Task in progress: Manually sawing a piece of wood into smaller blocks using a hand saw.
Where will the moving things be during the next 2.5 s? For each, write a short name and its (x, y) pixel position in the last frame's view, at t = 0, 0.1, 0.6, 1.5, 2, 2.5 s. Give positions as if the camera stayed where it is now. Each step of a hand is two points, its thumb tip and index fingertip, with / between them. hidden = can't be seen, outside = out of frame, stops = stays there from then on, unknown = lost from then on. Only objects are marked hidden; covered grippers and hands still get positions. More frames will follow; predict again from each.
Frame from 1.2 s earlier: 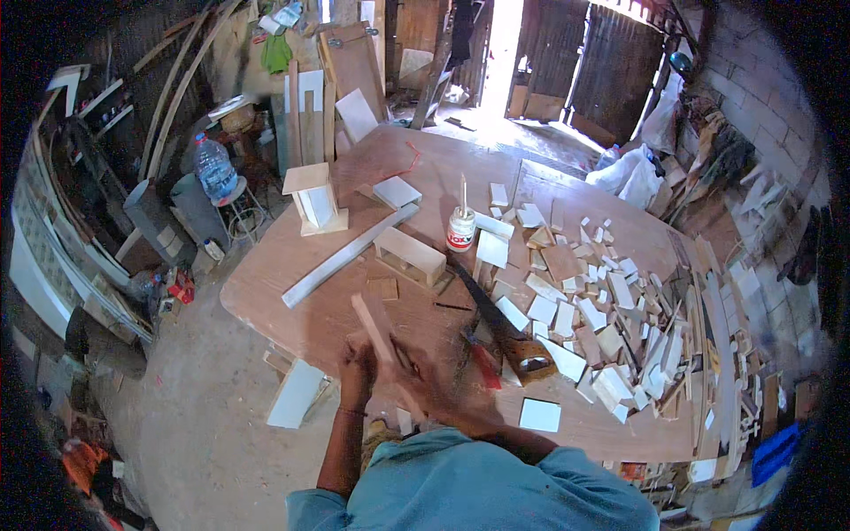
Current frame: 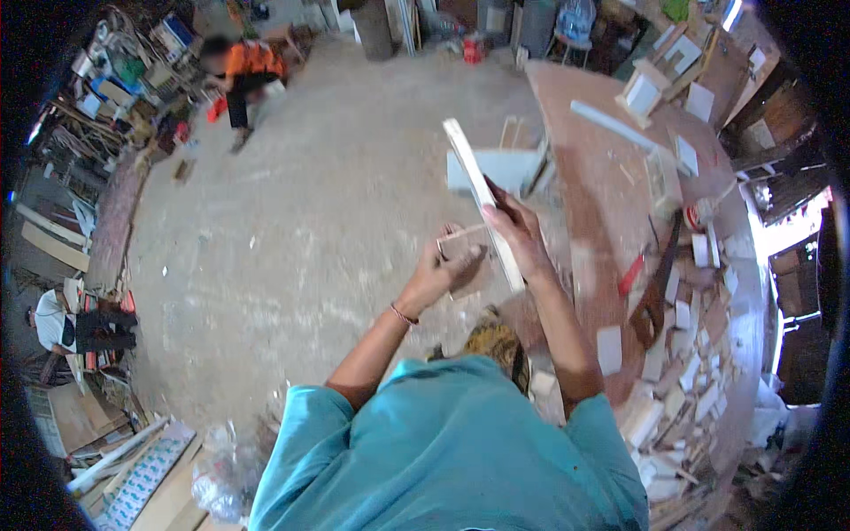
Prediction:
long flat wooden board: (483, 203) (473, 230) (490, 332) (536, 334) (522, 348) (531, 348)
small brown sanding block: (466, 258) (460, 286) hidden hidden hidden hidden
left hand: (479, 245)/(478, 239) (471, 278)/(473, 264) (502, 347)/(509, 335) (529, 352)/(528, 346) (521, 364)/(517, 354) (530, 368)/(529, 354)
right hand: (486, 202)/(486, 176) (476, 235)/(478, 202) (499, 357)/(512, 309) (536, 350)/(542, 315) (525, 366)/(531, 332) (533, 367)/(539, 334)

